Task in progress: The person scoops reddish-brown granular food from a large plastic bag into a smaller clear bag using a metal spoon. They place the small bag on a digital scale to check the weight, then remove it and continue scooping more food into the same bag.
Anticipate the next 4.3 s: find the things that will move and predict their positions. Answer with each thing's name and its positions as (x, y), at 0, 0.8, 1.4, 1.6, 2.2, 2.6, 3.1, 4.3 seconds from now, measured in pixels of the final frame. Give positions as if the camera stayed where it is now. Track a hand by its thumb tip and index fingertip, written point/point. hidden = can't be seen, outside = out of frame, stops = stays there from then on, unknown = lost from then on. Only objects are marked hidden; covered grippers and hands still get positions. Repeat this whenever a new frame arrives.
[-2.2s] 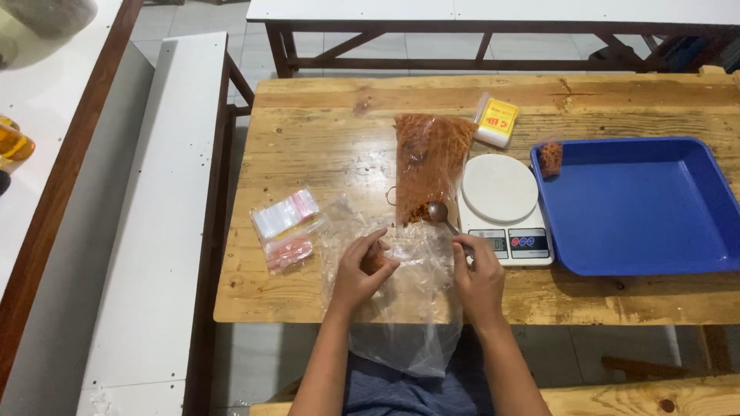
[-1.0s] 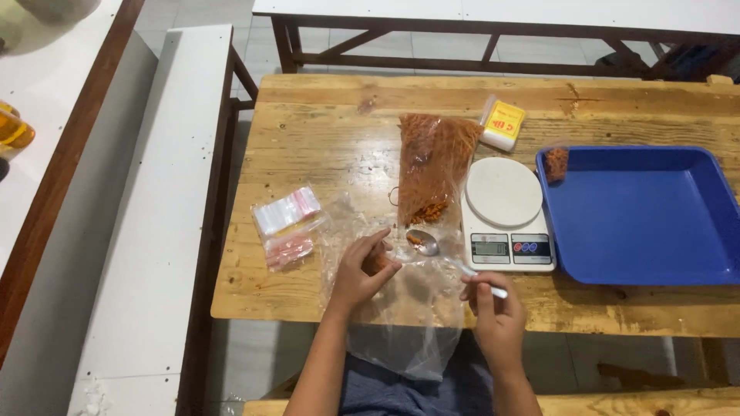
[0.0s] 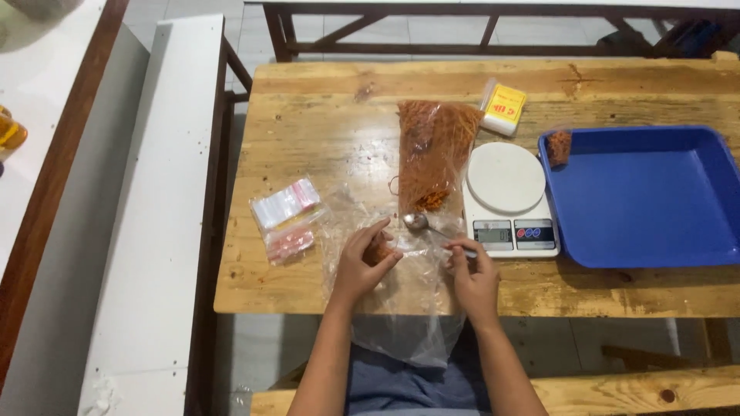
metal spoon: (439, 233) (458, 239) (461, 250) (451, 253) (447, 255) (443, 249) (443, 247) (441, 237)
right hand: (455, 246)/(448, 245) (484, 255)/(475, 255) (491, 261)/(482, 262) (482, 264)/(472, 264) (475, 260)/(465, 261) (474, 254)/(460, 251) (482, 248)/(465, 248) (467, 245)/(457, 245)

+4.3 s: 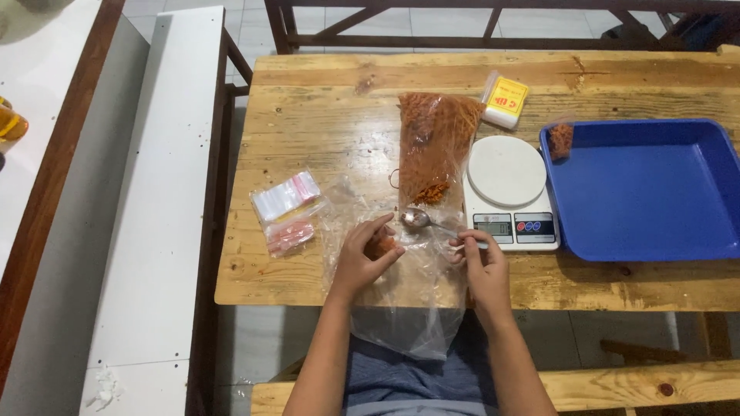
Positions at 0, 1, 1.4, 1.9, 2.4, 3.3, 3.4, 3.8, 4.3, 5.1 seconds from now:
metal spoon: (442, 229) (461, 232) (441, 223) (449, 229) (440, 246) (466, 236) (464, 236) (436, 225) (452, 235) (455, 246)
right hand: (468, 237)/(458, 236) (484, 248)/(472, 243) (461, 235)/(451, 230) (475, 242)/(463, 236) (470, 265)/(458, 258) (495, 255)/(482, 246) (491, 251)/(478, 244) (453, 239)/(444, 235) (482, 248)/(471, 244) (485, 265)/(470, 259)

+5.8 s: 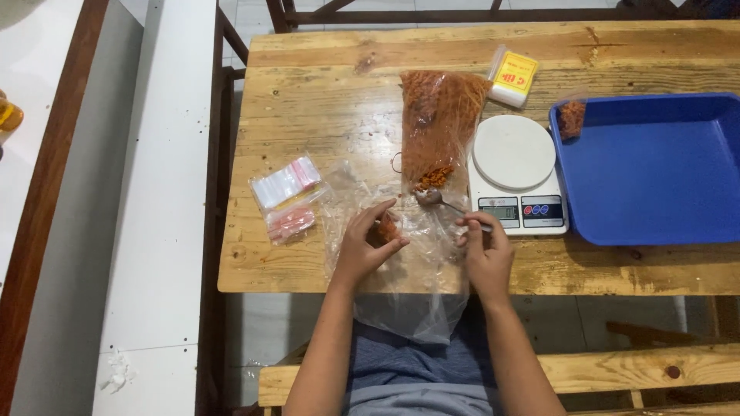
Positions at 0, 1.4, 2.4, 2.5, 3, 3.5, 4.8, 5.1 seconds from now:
metal spoon: (453, 208) (438, 244) (411, 260) (410, 260) (413, 256) (453, 244) (464, 222) (438, 210)
small clear zip bag of food: (384, 229) (385, 230) (349, 217) (344, 215) (325, 214) (358, 222) (388, 226) (388, 225)
left hand: (410, 245)/(394, 201) (409, 246)/(395, 203) (348, 214)/(342, 188) (330, 210)/(330, 185) (303, 211)/(303, 183) (368, 223)/(354, 191) (417, 238)/(400, 198) (415, 236)/(398, 197)
right hand: (473, 219)/(464, 219) (452, 270)/(447, 264) (439, 270)/(427, 269) (438, 269)/(427, 269) (445, 264)/(434, 263) (492, 260)/(478, 258) (490, 239)/(480, 236) (456, 224)/(448, 223)

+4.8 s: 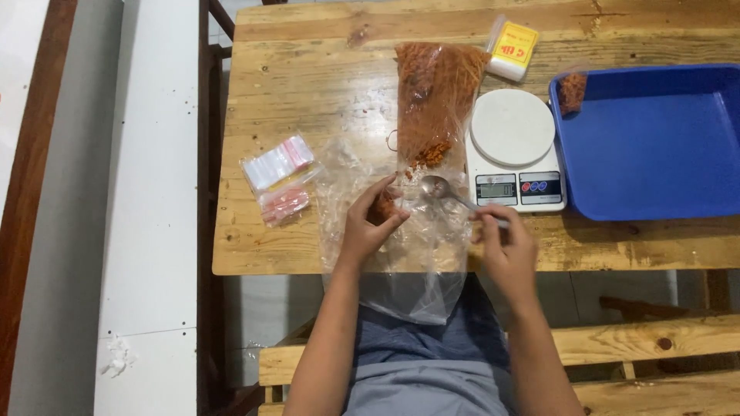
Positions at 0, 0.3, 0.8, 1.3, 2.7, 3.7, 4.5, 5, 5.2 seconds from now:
metal spoon: (461, 200) (434, 189) (464, 205) (461, 210) (458, 211) (456, 198) (463, 203) (454, 183) (454, 182)
right hand: (488, 217)/(477, 214) (453, 202)/(445, 202) (499, 223)/(485, 221) (488, 226)/(474, 224) (489, 233)/(476, 232) (478, 211)/(468, 213) (486, 224)/(474, 226) (460, 194)/(458, 198) (465, 191)/(462, 197)

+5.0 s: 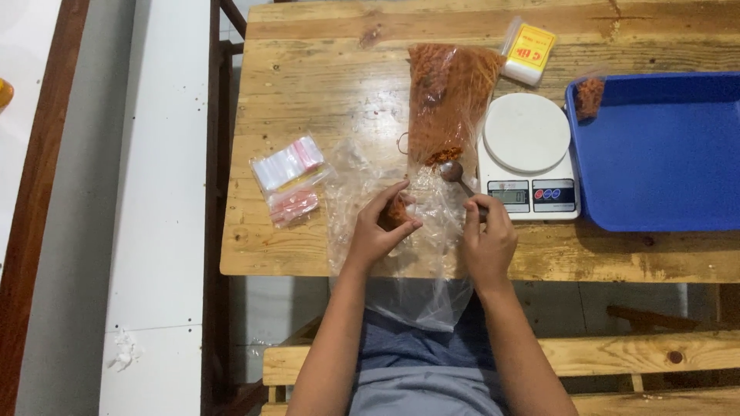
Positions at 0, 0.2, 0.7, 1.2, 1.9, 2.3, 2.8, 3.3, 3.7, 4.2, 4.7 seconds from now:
metal spoon: (466, 188) (466, 188) (450, 192) (460, 204) (477, 199) (448, 187) (466, 221) (470, 215) (460, 187) (467, 197) (457, 227)
right hand: (472, 200)/(470, 204) (476, 198)/(474, 203) (475, 201)/(465, 208) (494, 220)/(480, 226) (502, 215)/(491, 220) (469, 199)/(460, 206) (503, 243)/(489, 246) (488, 242)/(483, 242) (467, 203)/(466, 204) (492, 210)/(484, 214) (469, 255)/(468, 251)

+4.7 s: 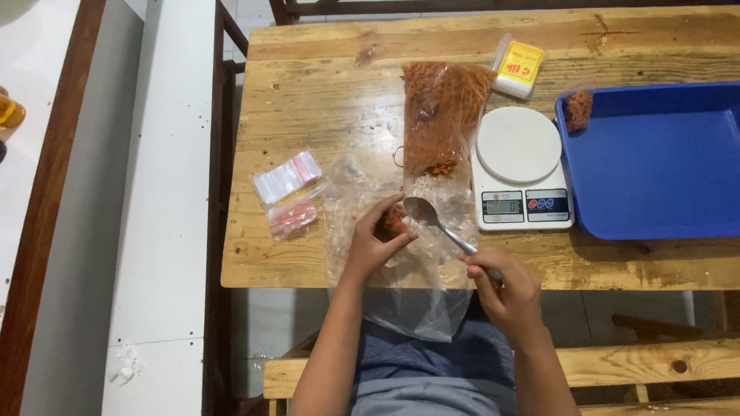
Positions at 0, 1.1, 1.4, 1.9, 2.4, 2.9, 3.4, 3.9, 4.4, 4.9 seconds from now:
metal spoon: (451, 236) (440, 207) stops
small clear zip bag of food: (393, 221) (402, 227) (412, 223) (413, 224) (416, 230) (526, 176) (518, 137) (518, 137) (518, 137) (502, 143)
left hand: (420, 239)/(403, 194) (417, 243)/(391, 186) (421, 237)/(404, 192) (416, 239)/(404, 192) (421, 250)/(411, 199) (420, 246)/(413, 206) stops
right hand: (463, 263)/(462, 259) (402, 247)/(405, 219) (413, 245)/(411, 218) (414, 242)/(417, 223) (412, 244)/(424, 208) (516, 182)/(527, 178) (469, 235)/(472, 224) (454, 249)/(455, 242) (468, 229)/(475, 217) (490, 168)/(500, 154)

